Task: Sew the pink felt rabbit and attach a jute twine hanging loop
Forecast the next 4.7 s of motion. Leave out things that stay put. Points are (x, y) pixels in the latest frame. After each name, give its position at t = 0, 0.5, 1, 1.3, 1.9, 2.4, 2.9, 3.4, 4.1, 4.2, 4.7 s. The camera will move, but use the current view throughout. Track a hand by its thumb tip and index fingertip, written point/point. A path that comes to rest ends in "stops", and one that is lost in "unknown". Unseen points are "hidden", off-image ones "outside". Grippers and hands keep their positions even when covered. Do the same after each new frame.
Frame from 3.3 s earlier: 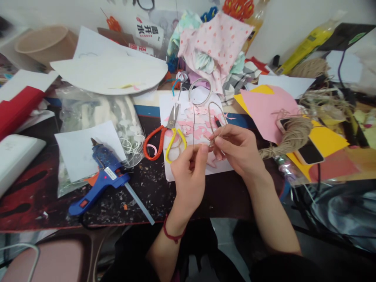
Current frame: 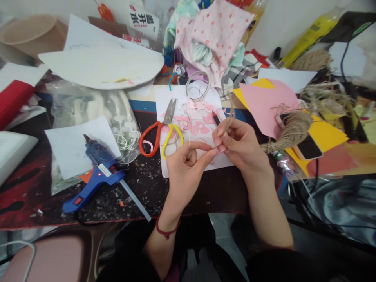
pink felt rabbit: (220, 146) (219, 149) (218, 149) (218, 150) (220, 152) (221, 151) (219, 152) (216, 149) (208, 152) (207, 152) (203, 157)
jute twine loop: (229, 120) (226, 120) (220, 117) (217, 116) (221, 115) (223, 114) (217, 116) (215, 116) (215, 134) (210, 137) (202, 143)
needle with white thread: (214, 148) (214, 149) (215, 151) (214, 150) (213, 152) (213, 149) (213, 152) (212, 148) (202, 146) (201, 145) (196, 147)
left hand: (217, 148)/(210, 151) (218, 150)/(216, 152) (218, 152)/(213, 152) (217, 152)/(211, 152) (218, 152)/(211, 152) (216, 151)/(214, 151) (216, 152)/(209, 156) (216, 149)/(209, 153) (203, 148)/(199, 153) (200, 148)/(197, 153) (196, 149)/(193, 154)
right hand: (221, 137)/(221, 136) (218, 143)/(218, 138) (218, 140)/(217, 138) (219, 139)/(217, 138) (217, 143)/(218, 140) (219, 142)/(219, 140) (217, 144)/(217, 142) (214, 136)/(214, 136) (213, 141)/(224, 108) (211, 142)/(221, 110) (199, 150)/(198, 148)

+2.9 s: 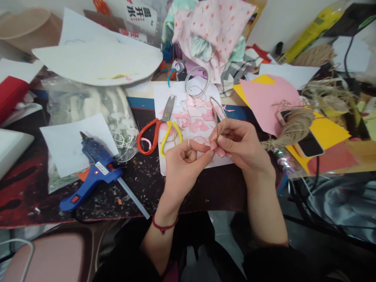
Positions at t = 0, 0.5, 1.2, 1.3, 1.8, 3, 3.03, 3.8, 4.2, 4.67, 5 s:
pink felt rabbit: (217, 149) (215, 146) (207, 149) (206, 149) (202, 154) stops
jute twine loop: (216, 112) (214, 112) (213, 131) (209, 135) (201, 140) hidden hidden hidden hidden hidden hidden
needle with white thread: (212, 150) (210, 146) (201, 144) (199, 143) (195, 144) (196, 140) stops
left hand: (215, 150)/(208, 154) (215, 147)/(207, 151) (201, 145)/(197, 151) (198, 146)/(195, 151) (195, 146)/(191, 152) (197, 144)/(196, 149) (197, 143)/(196, 149) (199, 142)/(199, 152) (199, 143)/(197, 151) (198, 146)/(197, 150) (196, 143)/(195, 147)
right hand: (215, 140)/(216, 138) (213, 133)/(212, 133) (212, 138)/(223, 104) (210, 139)/(219, 106) (197, 147)/(197, 146) (201, 144)/(198, 143) (201, 144)/(198, 143) (207, 143)/(197, 145) (205, 142)/(197, 145) (204, 142)/(198, 144) (205, 142)/(202, 143)

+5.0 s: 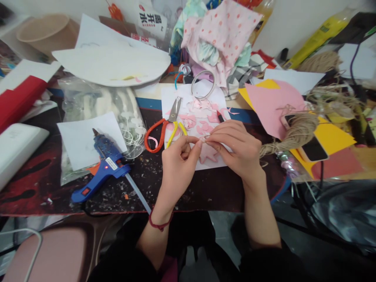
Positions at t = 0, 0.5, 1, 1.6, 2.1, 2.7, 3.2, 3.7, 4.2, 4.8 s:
pink felt rabbit: (207, 153) (207, 153) (209, 153) (218, 158) (209, 154) (207, 152) (210, 153) (217, 159) (205, 151) (205, 147)
jute twine loop: hidden hidden hidden (224, 162) hidden hidden hidden (230, 171) hidden hidden
needle with white thread: (202, 139) (203, 140) (205, 142) (206, 143) (207, 143) (206, 141) (208, 143) (215, 147) (185, 134) (190, 112)
left hand: (202, 143)/(201, 147) (204, 141)/(202, 149) (206, 144)/(202, 148) (213, 153)/(219, 148) (205, 146)/(203, 148) (204, 143)/(200, 151) (207, 147)/(205, 152) (216, 155)/(215, 159) (184, 137)/(201, 144) (194, 120)/(203, 118)
right hand: (211, 142)/(208, 143) (209, 143)/(206, 145) (207, 145)/(208, 147) (217, 154)/(216, 157) (214, 150)/(213, 152) (208, 151)/(202, 150) (211, 150)/(208, 152) (215, 157)/(213, 158) (212, 148)/(212, 151) (208, 135)/(205, 138)

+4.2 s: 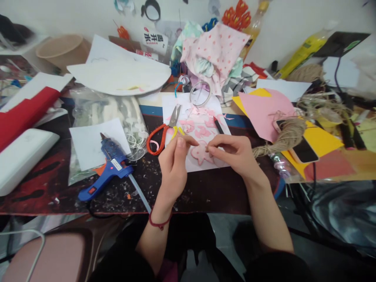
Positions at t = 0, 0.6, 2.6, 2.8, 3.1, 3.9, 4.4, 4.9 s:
pink felt rabbit: (202, 153) (203, 150) (203, 151) (202, 153) (202, 153) (205, 152) (207, 155) (194, 138)
needle with white thread: (184, 136) (188, 118) hidden hidden hidden hidden hidden (196, 140)
left hand: (182, 139)/(198, 145) (191, 125)/(199, 123) unknown
right hand: (208, 150)/(208, 153) (205, 139)/(202, 141) (210, 132)/(209, 121) (210, 133)/(209, 123) (217, 129)/(211, 131) (215, 130)/(212, 134) (217, 128)/(213, 131) (202, 134)/(200, 138)

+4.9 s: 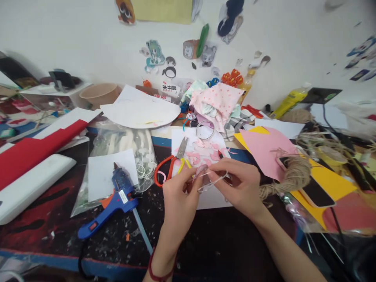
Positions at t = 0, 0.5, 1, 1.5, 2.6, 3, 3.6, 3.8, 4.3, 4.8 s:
pink felt rabbit: (203, 174) (203, 171) (205, 170) (205, 169) (209, 169) (203, 168) (199, 170) (200, 172) (200, 171) (207, 173)
jute twine loop: hidden hidden hidden hidden (227, 194) (224, 193) (220, 192) (220, 195) (219, 192) (220, 191)
needle with white thread: (204, 175) (205, 183) (203, 185) (203, 186) (206, 190) (225, 191) (221, 198) (215, 201) (211, 206) (204, 196)
left hand: (204, 175)/(206, 172) (205, 176)/(208, 170) (204, 176)/(207, 169) (204, 177)/(207, 169) (202, 179)/(209, 168) (196, 175)/(208, 165) (203, 177)/(208, 167) (204, 179)/(209, 168) (201, 183)/(209, 170) (205, 178)/(206, 172)
right hand: (210, 172)/(209, 175) (208, 172)/(207, 174) (209, 169)/(209, 173) (210, 170)/(209, 174) (211, 171)/(211, 174) (210, 173)/(211, 173) (208, 177)/(212, 167) (212, 177)/(214, 169) (213, 178)/(216, 173) (209, 176)/(212, 168)

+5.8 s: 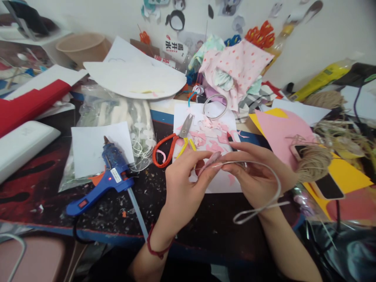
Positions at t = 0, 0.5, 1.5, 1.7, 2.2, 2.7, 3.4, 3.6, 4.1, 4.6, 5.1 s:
pink felt rabbit: (211, 161) (207, 160) (208, 174) (208, 170) (210, 157) (213, 161) (229, 155) (206, 211) outside hidden hidden
needle with white thread: (217, 164) (212, 165) (199, 158) (195, 150) (193, 148) (199, 154) (204, 151) (203, 153) (217, 147) (257, 130) hidden
left hand: (220, 164)/(215, 158) (213, 158)/(211, 158) (199, 151)/(203, 149) (189, 148)/(198, 146) (186, 146)/(196, 155) (197, 156)/(200, 153) (202, 155)/(207, 152) (201, 155)/(206, 153) (203, 155)/(207, 155) (220, 165)/(229, 163) unknown
right hand: (220, 166)/(235, 142) (216, 162)/(221, 155) (205, 169)/(208, 167) (209, 164)/(213, 162) (210, 146)/(218, 150) (213, 156)/(220, 157) (232, 152)/(240, 147) (208, 206)/(216, 203) outside unknown

